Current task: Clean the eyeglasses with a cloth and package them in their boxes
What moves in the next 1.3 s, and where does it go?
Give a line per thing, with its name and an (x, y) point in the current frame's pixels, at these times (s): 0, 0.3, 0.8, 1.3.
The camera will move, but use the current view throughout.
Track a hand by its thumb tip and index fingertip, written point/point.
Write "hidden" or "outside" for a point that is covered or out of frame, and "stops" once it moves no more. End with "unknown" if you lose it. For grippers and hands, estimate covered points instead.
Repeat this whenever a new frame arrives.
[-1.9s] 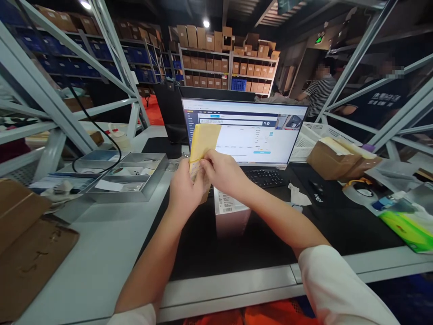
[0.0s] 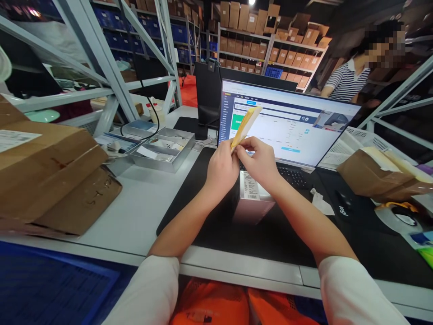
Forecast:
yellow sticker sheet pad: (240, 137) (241, 138) (226, 130) (204, 141)
left hand: (236, 150)/(236, 145) (238, 150)/(237, 145) (226, 143)/(222, 137) (205, 144)/(202, 135)
right hand: (239, 148)/(238, 149) (241, 147)/(238, 149) (271, 186)/(272, 192) (272, 206)/(264, 189)

